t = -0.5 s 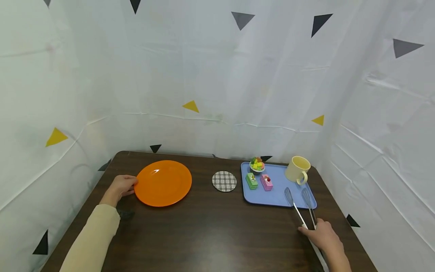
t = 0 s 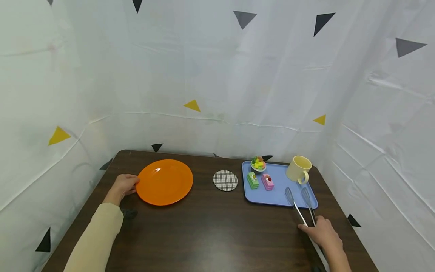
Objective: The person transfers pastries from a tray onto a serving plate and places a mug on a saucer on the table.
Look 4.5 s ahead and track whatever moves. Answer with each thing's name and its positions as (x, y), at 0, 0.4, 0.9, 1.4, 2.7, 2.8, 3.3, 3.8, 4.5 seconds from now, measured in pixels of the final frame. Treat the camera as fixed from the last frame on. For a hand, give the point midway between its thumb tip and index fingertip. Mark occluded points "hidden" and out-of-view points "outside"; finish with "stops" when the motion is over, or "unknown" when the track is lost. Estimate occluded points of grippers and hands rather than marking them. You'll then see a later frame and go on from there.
metal tongs: (308, 220) (307, 216) (300, 208) (287, 206) (273, 200) (274, 200) (272, 195) (253, 186) (210, 176)
green cake slice: (252, 181) (252, 181) (252, 181) (252, 181) (252, 180) (252, 180) (250, 175) (230, 163) (186, 159)
right hand: (306, 221) (308, 219) (301, 210) (287, 209) (276, 205) (277, 205) (274, 201) (255, 191) (217, 182)

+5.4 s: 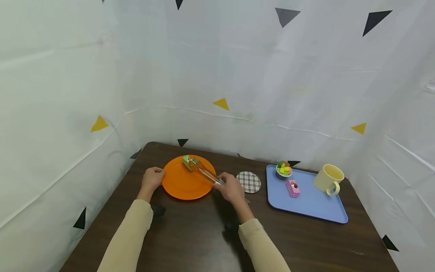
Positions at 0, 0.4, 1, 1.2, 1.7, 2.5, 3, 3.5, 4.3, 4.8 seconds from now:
metal tongs: (211, 176) (208, 176) (209, 177) (216, 178) (237, 185) (287, 200) (310, 208) (313, 214) (309, 210) (308, 210)
right hand: (216, 181) (213, 180) (214, 181) (220, 182) (243, 192) (289, 206) (310, 211) (311, 216) stops

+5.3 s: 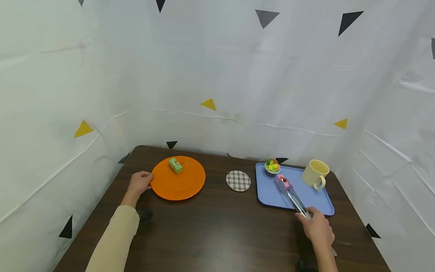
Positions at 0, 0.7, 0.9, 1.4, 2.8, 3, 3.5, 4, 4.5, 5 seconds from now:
metal tongs: (298, 205) (285, 196) (276, 194) (255, 179) (216, 179) (214, 179) (211, 181) (211, 181) (215, 184) (231, 186)
pink cake slice: (283, 182) (269, 172) (259, 169) (237, 158) (195, 164) (191, 164) (190, 168) stops
right hand: (298, 208) (287, 201) (278, 197) (259, 184) (218, 182) (216, 181) (214, 182) (214, 183) (217, 185) (234, 187)

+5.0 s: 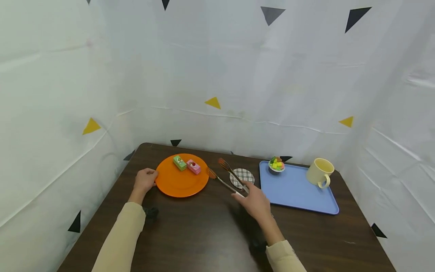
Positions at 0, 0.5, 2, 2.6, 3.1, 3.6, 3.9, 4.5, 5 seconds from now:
metal tongs: (235, 184) (258, 188) (294, 194) (291, 189) (291, 184) (288, 183) stops
right hand: (238, 185) (260, 191) (295, 196) (293, 191) (292, 187) (289, 185) stops

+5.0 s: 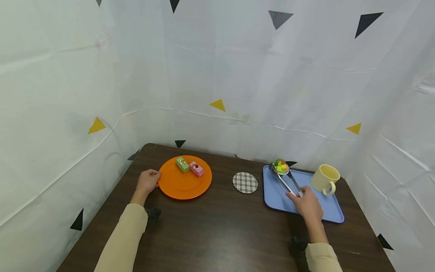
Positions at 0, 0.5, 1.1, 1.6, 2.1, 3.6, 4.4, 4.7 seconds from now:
metal tongs: (291, 187) (283, 183) (270, 179) (252, 177) (231, 177) (204, 188) (208, 189) (207, 189)
round fruit tart: (281, 167) (272, 163) (257, 160) (238, 159) (218, 161) (187, 174) (189, 177) (189, 177)
right hand: (292, 190) (284, 186) (272, 184) (256, 181) (237, 181) (209, 188) (212, 191) (213, 190)

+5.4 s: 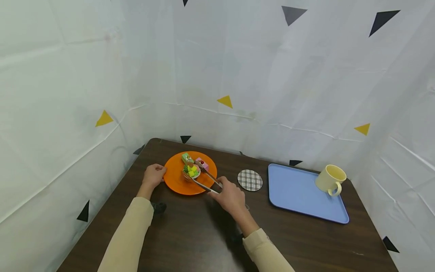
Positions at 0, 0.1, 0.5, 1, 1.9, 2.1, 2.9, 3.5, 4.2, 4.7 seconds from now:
metal tongs: (209, 184) (209, 184) (212, 185) (215, 187) (240, 190) (249, 190) (294, 209) (322, 221) (341, 230) (340, 232)
right hand: (215, 185) (215, 185) (217, 187) (222, 189) (244, 192) (254, 194) (297, 212) (324, 225) (341, 235) (340, 239)

